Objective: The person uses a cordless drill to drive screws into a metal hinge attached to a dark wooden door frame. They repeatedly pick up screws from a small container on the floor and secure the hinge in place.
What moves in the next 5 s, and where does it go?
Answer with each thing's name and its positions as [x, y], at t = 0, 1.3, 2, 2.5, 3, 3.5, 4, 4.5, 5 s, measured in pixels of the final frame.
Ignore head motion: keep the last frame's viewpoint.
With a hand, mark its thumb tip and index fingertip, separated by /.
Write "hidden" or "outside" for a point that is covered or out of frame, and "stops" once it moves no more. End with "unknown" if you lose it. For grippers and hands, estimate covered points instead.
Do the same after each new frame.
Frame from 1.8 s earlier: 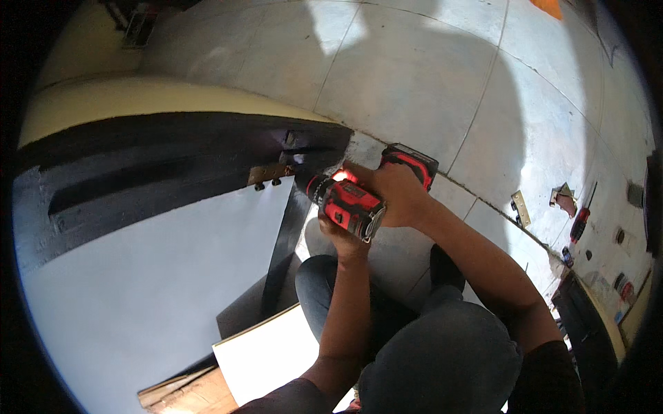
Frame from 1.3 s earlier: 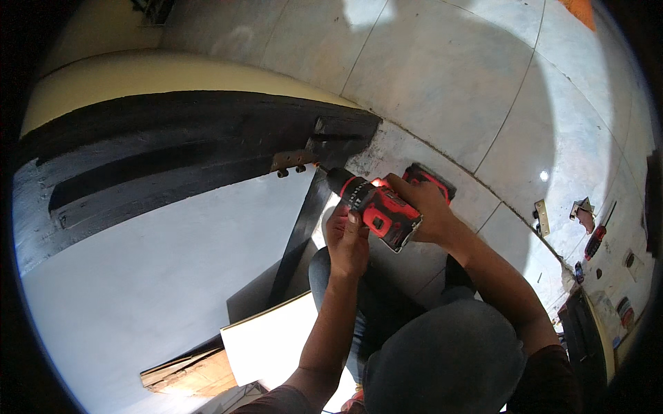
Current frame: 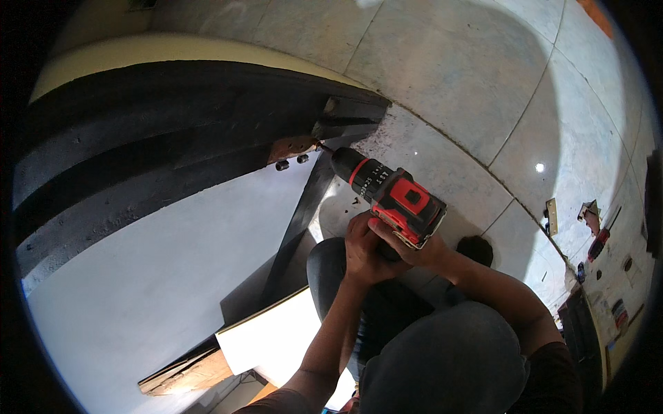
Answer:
red and black cordless drill: [399, 202] [414, 210] [430, 204] [428, 205] [415, 205] [408, 193] [404, 195] [405, 192] [407, 182]
left hand: [408, 256]/[397, 220] [374, 211]/[385, 185] [403, 213]/[405, 197] [404, 216]/[399, 186] [385, 219]/[385, 181] [378, 206]/[373, 169] [376, 205]/[377, 181] [369, 187]/[379, 175] [370, 184]/[380, 177]
right hand: [371, 231]/[375, 215] [391, 242]/[391, 218] [413, 243]/[428, 201] [414, 236]/[423, 202] [390, 236]/[392, 209] [384, 224]/[383, 198] [383, 223]/[382, 198] [381, 216]/[381, 202] [382, 214]/[383, 204]

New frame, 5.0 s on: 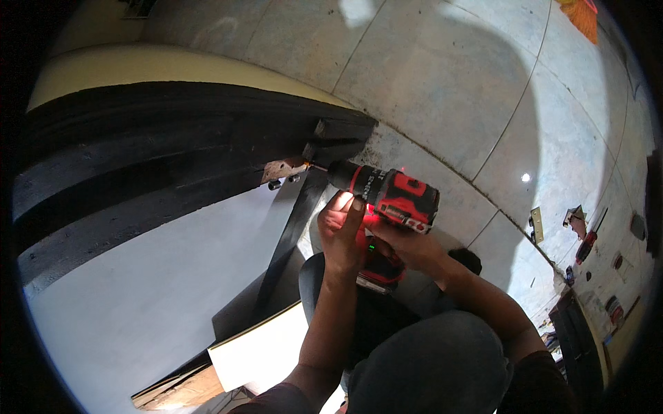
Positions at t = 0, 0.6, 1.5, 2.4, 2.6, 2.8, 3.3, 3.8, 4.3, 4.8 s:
red and black cordless drill: [394, 199] [391, 213] [396, 227] [412, 243] [413, 246] [417, 250] stops
left hand: [358, 201]/[368, 195] [349, 212]/[360, 192] [337, 210]/[351, 194] [345, 213]/[356, 202] [346, 213]/[358, 204] [344, 213]/[358, 203] [344, 216]/[357, 204] [342, 216]/[351, 208] [339, 214]/[348, 203] [345, 217]/[346, 205]
right hand: [369, 230]/[370, 221] [372, 238]/[370, 220] [385, 244]/[383, 229] [408, 261]/[410, 221] [412, 266]/[413, 226] [415, 265]/[418, 229] [417, 265]/[423, 238] [415, 261]/[418, 231] [415, 266]/[418, 234] [417, 266]/[416, 232]

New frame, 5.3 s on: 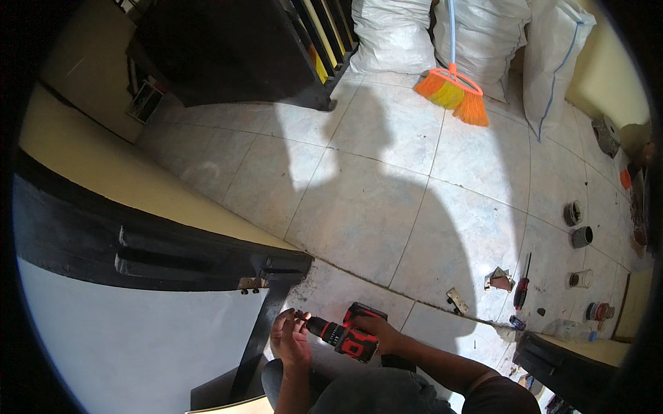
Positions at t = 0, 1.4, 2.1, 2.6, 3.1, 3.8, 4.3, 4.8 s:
small round container of screws: [573, 213] [573, 213] [573, 213] [573, 213] [573, 213] [572, 212] [539, 204] [404, 245]
left hand: [290, 316]/[291, 312] [280, 319]/[282, 310] [291, 316]/[301, 315] [305, 318]/[319, 314] [310, 320]/[321, 312] [302, 326]/[313, 310] [334, 328]/[343, 314] [309, 332]/[329, 315]
right hand: [354, 348]/[348, 327] [347, 357]/[339, 323] [502, 245]/[516, 221] [415, 317]/[415, 284] [402, 330]/[396, 301] [555, 229]/[565, 221] [535, 210]/[537, 201] [422, 265]/[423, 255]

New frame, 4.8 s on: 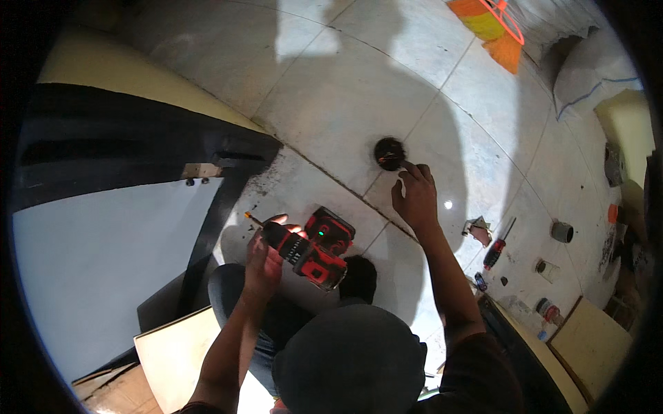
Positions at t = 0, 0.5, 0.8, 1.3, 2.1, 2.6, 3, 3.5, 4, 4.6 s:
small round container of screws: [390, 154] [377, 160] stops
silver-headed screw: hidden hidden hidden hidden hidden [406, 133] [405, 136] [389, 167] hidden hidden
left hand: [257, 240]/[284, 219] [244, 244]/[274, 226] [238, 237]/[263, 228] [248, 227]/[269, 226] stops
right hand: [402, 184]/[406, 173] [417, 179]/[420, 172] [406, 170]/[406, 163] [386, 165]/[389, 155] [387, 164]/[387, 157] [414, 137]/[402, 130] [412, 137]/[400, 138] [397, 169]/[397, 162] [387, 159]/[388, 152] [385, 162]/[384, 154]

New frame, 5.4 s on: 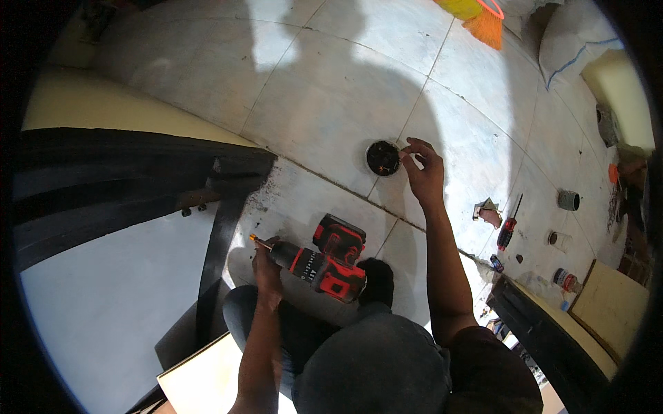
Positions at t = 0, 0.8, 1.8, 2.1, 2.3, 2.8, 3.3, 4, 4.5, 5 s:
right hand: [404, 155]/[404, 151] [386, 156]/[386, 146] [387, 153]/[389, 145] [392, 159]/[391, 145] [394, 157]/[388, 143] [395, 154]/[391, 144] [401, 156]/[397, 147] [404, 151]/[400, 144] [403, 164]/[404, 164] [402, 163]/[402, 163]

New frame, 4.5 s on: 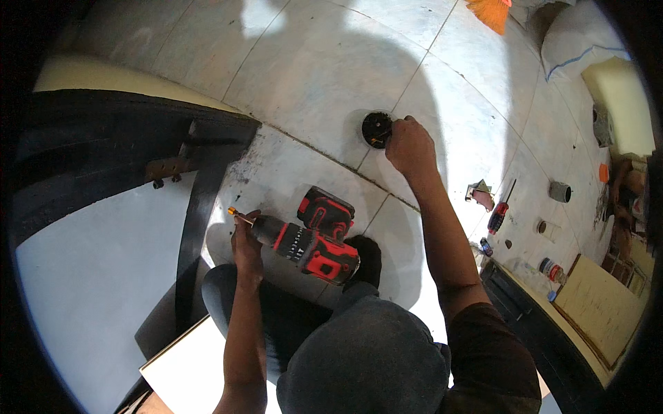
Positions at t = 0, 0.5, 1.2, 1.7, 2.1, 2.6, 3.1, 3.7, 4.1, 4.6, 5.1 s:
long dark screw: hidden hidden hidden hidden hidden [389, 119] [377, 135] [317, 144] [298, 154] [303, 162] hidden
left hand: [237, 219]/[259, 214] [240, 218]/[261, 213] [238, 218]/[261, 213] [240, 218]/[260, 213] [236, 219]/[258, 213] [232, 219]/[256, 213] [233, 221]/[257, 212] [246, 219]/[260, 226] [257, 224]/[259, 217] [305, 167]/[303, 154] [241, 184]/[250, 178]
right hand: [397, 137]/[398, 137] [395, 136]/[396, 136] [396, 134]/[397, 133] [388, 132]/[390, 132] [388, 130]/[390, 131] [404, 123]/[401, 118] [383, 137]/[368, 141] [328, 156]/[330, 152] [314, 155]/[309, 145] [334, 258]/[313, 213] [317, 267]/[310, 234]

